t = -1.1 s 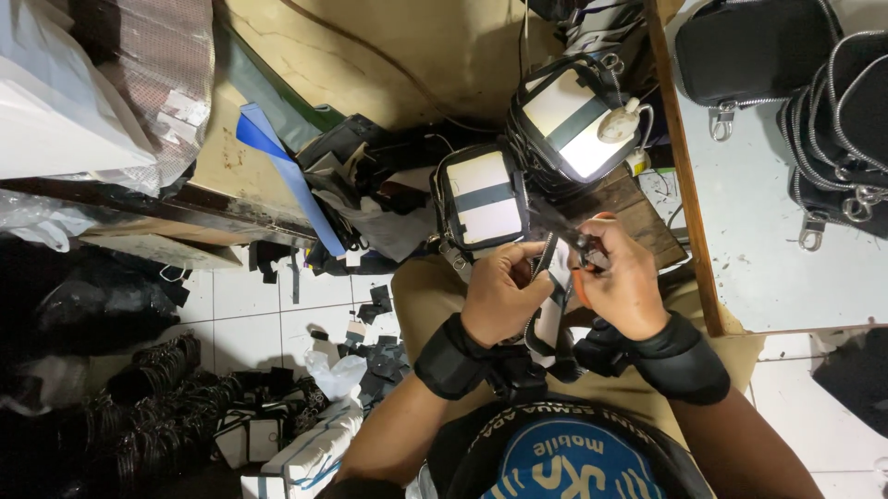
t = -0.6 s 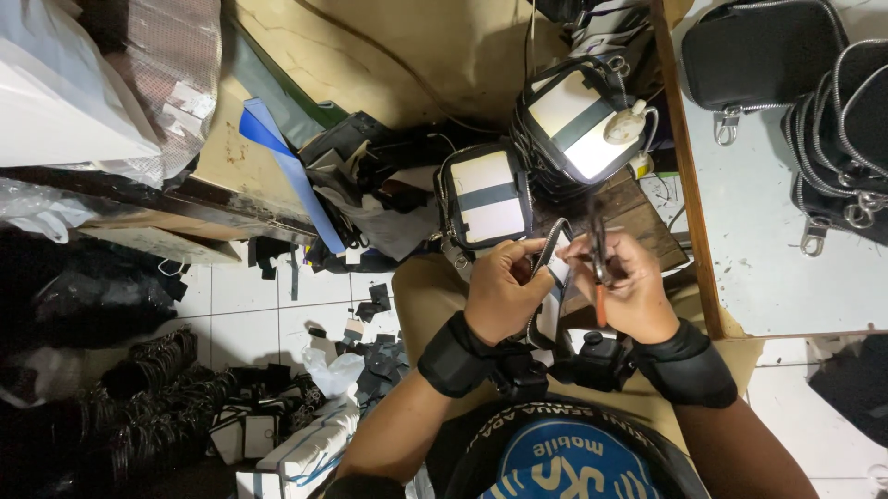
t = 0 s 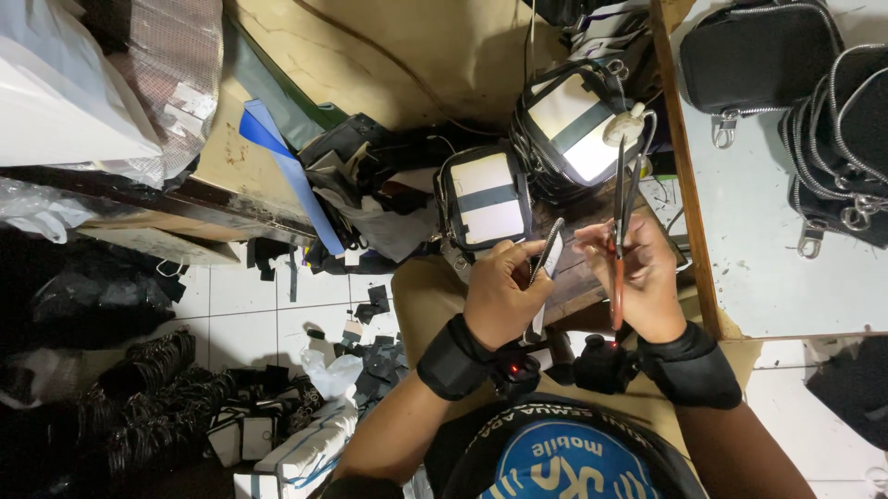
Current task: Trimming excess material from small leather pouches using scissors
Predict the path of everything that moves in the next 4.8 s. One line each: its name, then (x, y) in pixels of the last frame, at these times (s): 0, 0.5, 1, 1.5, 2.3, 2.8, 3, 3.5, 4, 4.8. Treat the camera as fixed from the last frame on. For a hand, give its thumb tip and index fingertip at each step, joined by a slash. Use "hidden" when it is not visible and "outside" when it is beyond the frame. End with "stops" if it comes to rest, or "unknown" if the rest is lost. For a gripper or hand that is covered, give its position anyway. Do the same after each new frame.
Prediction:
orange-handled scissors: (619, 233) (603, 237) (614, 243) (631, 245) (598, 250) (624, 238) (629, 237) (636, 249) (603, 275) (597, 283)
black leather pouch piece with white lining: (545, 277) (550, 271) (552, 271) (551, 270) (553, 264) (548, 265) (549, 264) (520, 243) (485, 225) (482, 226)
left hand: (541, 276)/(547, 246) (546, 282)/(554, 251) (546, 279)/(554, 249) (547, 281)/(555, 251) (554, 283)/(560, 253) (548, 283)/(557, 255) (550, 279)/(556, 251) (546, 280)/(557, 259) (534, 243)/(526, 258) (519, 250)/(520, 274)
right hand: (585, 251)/(602, 234) (570, 246)/(591, 234) (571, 259)/(590, 244) (579, 260)/(602, 245) (566, 247)/(587, 238) (578, 250)/(603, 239) (584, 253)/(606, 239) (601, 263)/(616, 248) (591, 309)/(603, 280) (594, 309)/(603, 272)

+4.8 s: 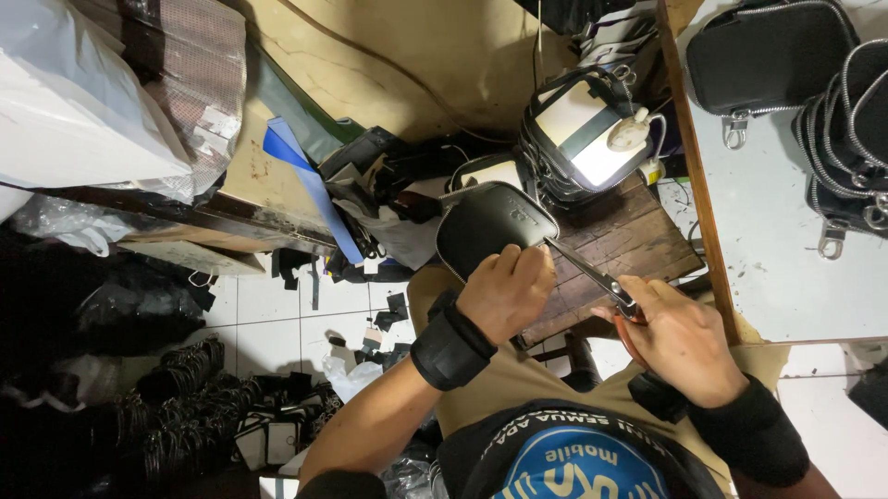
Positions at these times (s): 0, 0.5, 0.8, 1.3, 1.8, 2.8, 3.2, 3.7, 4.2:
orange-handled scissors: (613, 288) (623, 280) (616, 282) (600, 272) (594, 270) (590, 273) (596, 271) (627, 252) (622, 255)
black leather pouch piece with white lining: (495, 234) (504, 235) (524, 254) (544, 267) (548, 270) (549, 266) (546, 259) (544, 241) (487, 191)
left hand: (533, 257)/(534, 281) (531, 234)/(508, 270) (511, 229)/(510, 219) (526, 236)/(529, 226) (528, 235)/(530, 226) (524, 231)/(530, 221) (520, 231)/(529, 221) (505, 223)/(513, 212) (443, 192)/(443, 185)
right hand: (611, 315)/(620, 278) (611, 316)/(620, 282) (600, 318)/(612, 277) (587, 302)/(595, 267) (580, 294)/(589, 271) (582, 298)/(593, 269) (579, 302)/(589, 274) (602, 272)/(615, 256) (600, 275)/(616, 259)

